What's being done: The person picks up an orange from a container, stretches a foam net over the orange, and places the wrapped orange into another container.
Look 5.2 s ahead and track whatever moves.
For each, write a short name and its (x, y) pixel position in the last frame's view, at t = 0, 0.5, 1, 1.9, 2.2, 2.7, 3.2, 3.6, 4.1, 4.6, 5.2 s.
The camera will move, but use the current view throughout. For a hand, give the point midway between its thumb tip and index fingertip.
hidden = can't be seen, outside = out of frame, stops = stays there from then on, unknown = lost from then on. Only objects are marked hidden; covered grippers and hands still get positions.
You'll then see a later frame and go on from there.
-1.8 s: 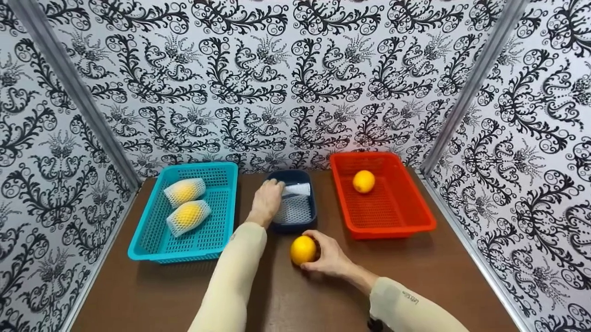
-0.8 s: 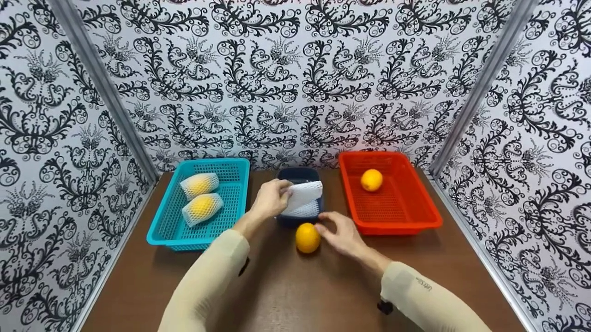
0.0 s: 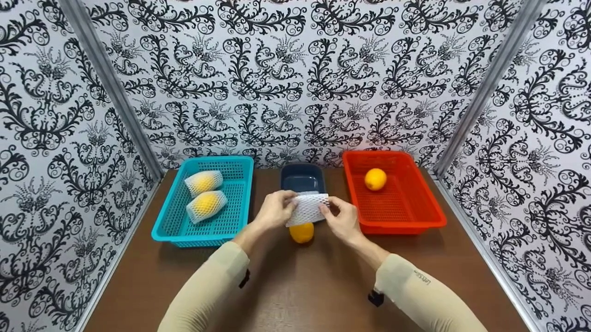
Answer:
white foam net: (307, 208) (308, 212) (303, 217) (304, 222) (304, 224) (302, 226) stops
left hand: (300, 203) (300, 200) (312, 206) (297, 213) (294, 217) (290, 220) stops
right hand: (322, 207) (324, 207) (315, 205) (312, 214) (312, 220) (311, 222) (315, 222) (316, 219) (315, 219) (316, 221) (313, 229)

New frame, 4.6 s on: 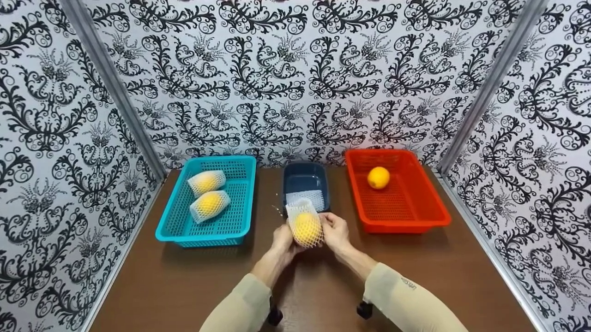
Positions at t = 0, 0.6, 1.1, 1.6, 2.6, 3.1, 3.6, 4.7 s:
orange: (306, 228) (304, 228) (305, 224) (316, 226) (318, 224) (318, 222) (301, 213) (225, 208)
white foam net: (305, 225) (304, 228) (306, 224) (316, 226) (318, 225) (317, 223) (301, 214) (226, 208)
left hand: (299, 220) (295, 221) (292, 223) (295, 217) (308, 219) (313, 222) (301, 216) (226, 210)
right hand: (319, 220) (316, 228) (315, 224) (318, 227) (320, 224) (322, 221) (307, 222) (245, 236)

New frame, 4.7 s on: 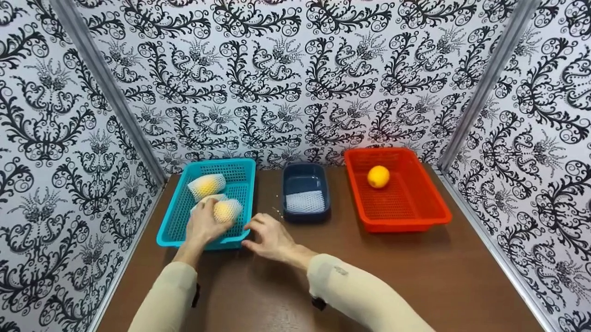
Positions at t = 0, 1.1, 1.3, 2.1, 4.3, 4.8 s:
orange: (224, 211) (222, 219) stops
white foam net: (226, 211) (223, 219) stops
left hand: (227, 213) (219, 220) (222, 216) (257, 202) (374, 225) (375, 225)
right hand: (245, 239) (243, 242) (246, 242) (304, 200) unknown

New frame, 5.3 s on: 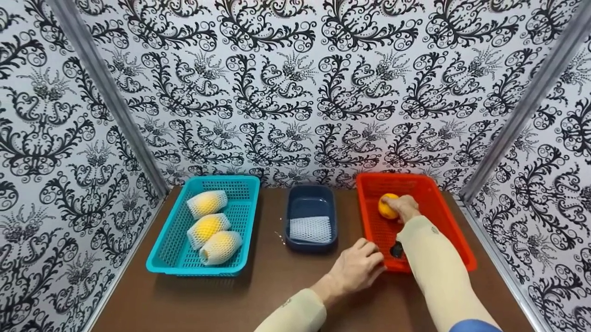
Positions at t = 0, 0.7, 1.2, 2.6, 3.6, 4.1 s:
orange: (389, 206) (393, 201) (367, 228) (321, 279) stops
left hand: (386, 266) (375, 267) (354, 248) (324, 278) (309, 255) (309, 236)
right hand: (391, 206) (395, 199) (366, 225) (326, 274) (318, 276) (318, 278)

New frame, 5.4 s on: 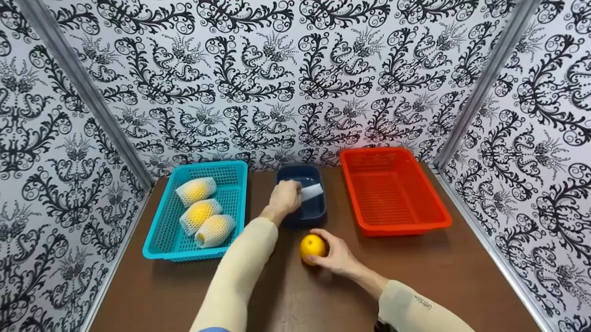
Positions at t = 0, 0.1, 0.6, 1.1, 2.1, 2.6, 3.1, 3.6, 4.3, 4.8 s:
white foam net: (309, 192) (309, 190) (303, 194) (300, 203) (303, 234) (313, 228) (318, 224) (315, 235) (315, 246) (314, 248)
left hand: (301, 196) (300, 193) (296, 194) (295, 200) (302, 225) (311, 209) (313, 214) (307, 225) (302, 238) (299, 239)
right hand: (310, 248) (308, 249) (308, 250) (323, 218) (316, 228) (329, 213) (321, 210) (321, 227) (325, 236) (327, 239)

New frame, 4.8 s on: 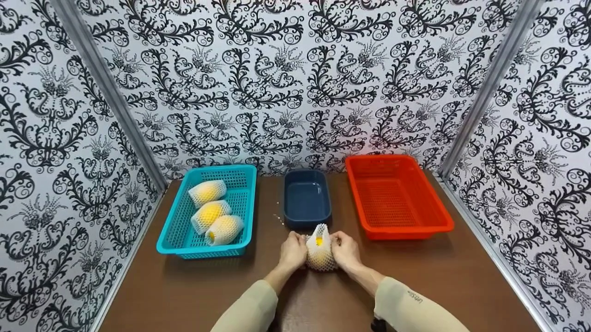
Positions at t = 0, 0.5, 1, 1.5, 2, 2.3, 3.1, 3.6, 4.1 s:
orange: (319, 252) (319, 246) (316, 240) (314, 237) (312, 232) (317, 230) (327, 224) (326, 220) (314, 222)
white foam net: (319, 249) (319, 242) (316, 237) (314, 237) (311, 230) (317, 233) (325, 226) (325, 222) (314, 221)
right hand: (332, 241) (332, 235) (330, 230) (326, 233) (316, 234) (319, 232) (332, 224) (330, 219) (320, 224)

